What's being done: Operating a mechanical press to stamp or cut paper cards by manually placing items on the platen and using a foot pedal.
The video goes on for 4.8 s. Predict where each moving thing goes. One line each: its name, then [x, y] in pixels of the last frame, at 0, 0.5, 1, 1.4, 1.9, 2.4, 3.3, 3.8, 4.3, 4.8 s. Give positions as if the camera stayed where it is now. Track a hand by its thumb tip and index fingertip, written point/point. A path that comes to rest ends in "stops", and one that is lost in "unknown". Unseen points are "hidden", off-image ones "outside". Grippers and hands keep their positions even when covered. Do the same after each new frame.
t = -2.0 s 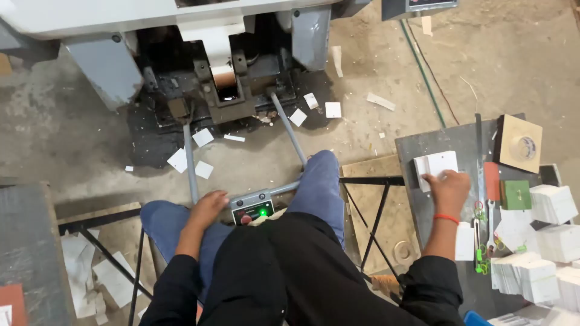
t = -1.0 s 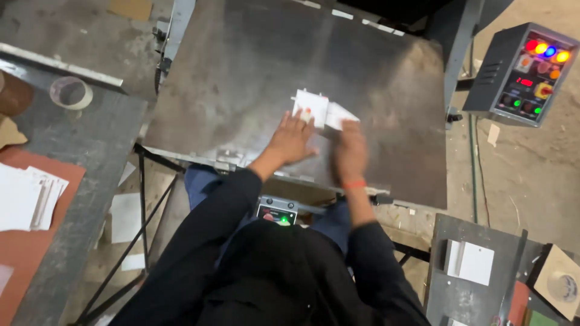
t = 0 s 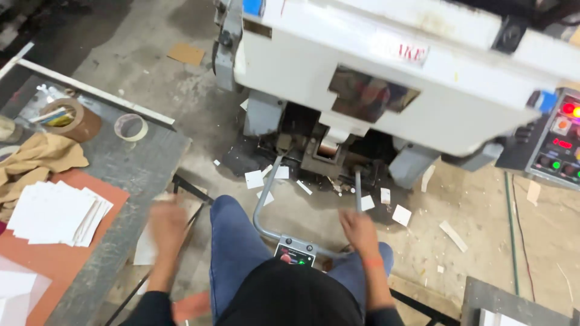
white paper card: hidden hidden hidden [363, 139] [201, 200] hidden hidden hidden hidden hidden
white paper card: outside outside outside [460, 207] [339, 134] hidden hidden [351, 100] [351, 100] [329, 160]
left hand: [179, 211]/[178, 215] [287, 233]/[290, 225] [297, 221]/[299, 217] [370, 173]/[377, 159] [196, 219]/[194, 210] [140, 204]/[139, 196] [281, 238]/[279, 227] [292, 253]/[280, 245] [294, 252]/[297, 244] [346, 207]/[346, 172]
right hand: [341, 217]/[344, 216] outside outside [457, 230]/[457, 222] [344, 152]/[336, 139] [342, 174]/[341, 166] [503, 303]/[554, 319] outside outside outside

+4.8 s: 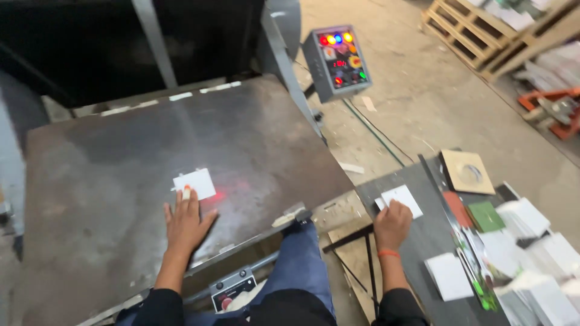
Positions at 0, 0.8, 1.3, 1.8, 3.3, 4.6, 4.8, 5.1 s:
white paper card: [195, 186] [84, 292] hidden hidden hidden outside stops
white paper card: [401, 202] [394, 190] [396, 188] [400, 193] [397, 189] [182, 186] stops
small orange tool: hidden hidden hidden hidden [123, 221] [109, 229] stops
left hand: [219, 212]/[196, 187] [111, 309]/[114, 289] unknown
right hand: [385, 207]/[391, 202] [379, 192]/[388, 189] [382, 194]/[389, 186] [382, 197]/[392, 191] [390, 192]/[394, 188] [187, 200]/[175, 190] stops

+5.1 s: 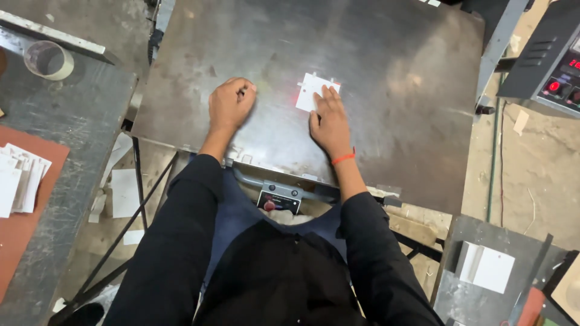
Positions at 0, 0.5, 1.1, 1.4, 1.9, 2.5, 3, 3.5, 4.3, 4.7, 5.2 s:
white paper card: [317, 94] [317, 97] [324, 100] [336, 99] [336, 99] [336, 99] [336, 99] [336, 99] [336, 99] [336, 99] [329, 97]
small orange tool: [242, 91] [242, 96] [252, 93] [256, 92] [241, 92] [269, 99] hidden hidden hidden hidden hidden
left hand: [254, 89]/[251, 89] [252, 90]/[249, 92] [256, 87]/[255, 88] [252, 84]/[256, 88] [235, 90]/[240, 94] [261, 99]/[266, 99] [326, 225]/[332, 213] [296, 198]/[288, 197] [296, 207]/[300, 191] [296, 210]/[300, 191] [293, 208]/[297, 186]
right hand: [314, 112]/[315, 93] [314, 114]/[313, 96] [311, 129]/[323, 110] [328, 204]/[340, 179] outside outside outside [423, 306]/[363, 284] [345, 180]/[357, 164] [348, 176]/[352, 167] [321, 121]/[335, 105]

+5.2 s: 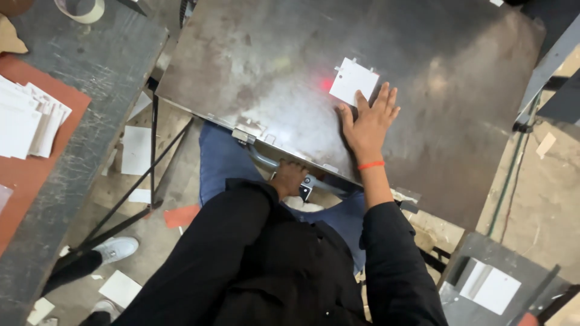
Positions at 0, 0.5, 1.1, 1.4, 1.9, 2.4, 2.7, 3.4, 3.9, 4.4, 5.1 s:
white paper card: [353, 83] [351, 96] hidden hidden hidden hidden [390, 74] outside [4, 125] [11, 147] [21, 178]
white paper card: [497, 291] [497, 291] [497, 291] [509, 302] [510, 304] [502, 308] [499, 201] [379, 57] hidden hidden [445, 9]
white paper card: hidden hidden hidden hidden hidden hidden outside outside outside [483, 324] outside
left hand: [298, 193]/[305, 172] [304, 194]/[305, 183] [301, 173]/[301, 167] [299, 176]/[298, 170] [299, 182]/[298, 174] [306, 191]/[308, 189] [373, 164]/[372, 157] [59, 168]/[53, 152] [75, 150]/[60, 136] [289, 178]/[291, 172] [351, 184]/[341, 178]
right hand: [341, 107]/[358, 93] [344, 99]/[356, 102] [503, 271]/[503, 269] [491, 296]/[504, 311] [501, 301]/[504, 309] [504, 313]/[503, 314] [490, 230]/[497, 216] [363, 72]/[376, 64] [475, 252]/[478, 245] [473, 309]/[479, 313] [544, 308]/[549, 294]

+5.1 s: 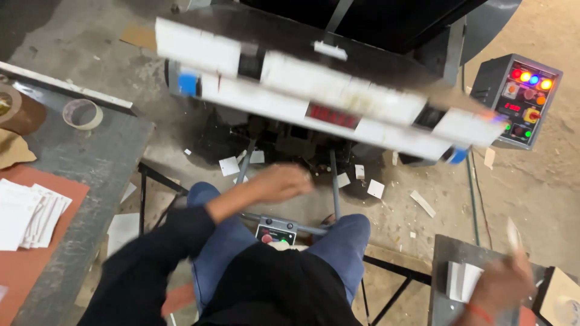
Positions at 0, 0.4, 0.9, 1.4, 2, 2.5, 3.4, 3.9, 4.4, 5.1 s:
white paper card: [331, 50] [296, 137] outside outside outside outside outside hidden hidden hidden
white paper card: [514, 237] [310, 134] [311, 87] hidden hidden hidden [52, 202] outside stops
white paper card: hidden [471, 279] [471, 279] [471, 279] [476, 291] [417, 224] [307, 99] hidden hidden [332, 39]
white paper card: hidden hidden hidden hidden hidden hidden hidden [479, 282] [469, 288] [503, 262]
left hand: [307, 186]/[300, 185] [310, 179]/[306, 146] [42, 227]/[34, 216] [185, 219]/[185, 209] [263, 208]/[259, 206] [283, 204]/[279, 203] [80, 222]/[68, 213] [128, 210]/[129, 208] [266, 216]/[267, 207] [296, 197]/[298, 196]
right hand: [501, 259]/[499, 246] [324, 150]/[320, 137] [309, 97]/[317, 93] [334, 196]/[337, 192] [460, 291]/[475, 300] unknown

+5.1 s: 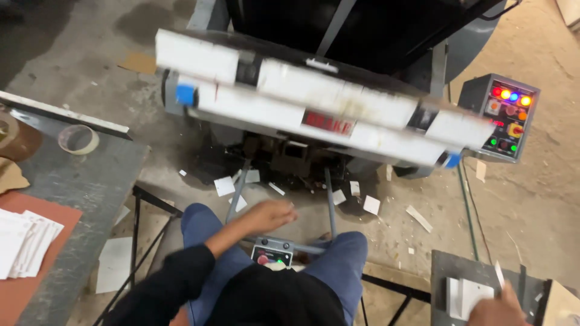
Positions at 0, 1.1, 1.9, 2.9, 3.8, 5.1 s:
white paper card: [322, 65] outside hidden [6, 240] hidden hidden
white paper card: [499, 276] [312, 65] hidden [300, 144] outside outside
white paper card: hidden [484, 289] [471, 295] [331, 155] hidden [322, 64]
left hand: [292, 218]/[294, 216] [18, 264]/[9, 257] [261, 239]/[262, 233] [312, 180]/[310, 156] [67, 248]/[57, 238] [290, 207]/[282, 204]
right hand: [481, 299]/[482, 294] [306, 77]/[316, 61] [455, 292]/[474, 305] [343, 179]/[340, 161] [321, 96]/[320, 92] unknown

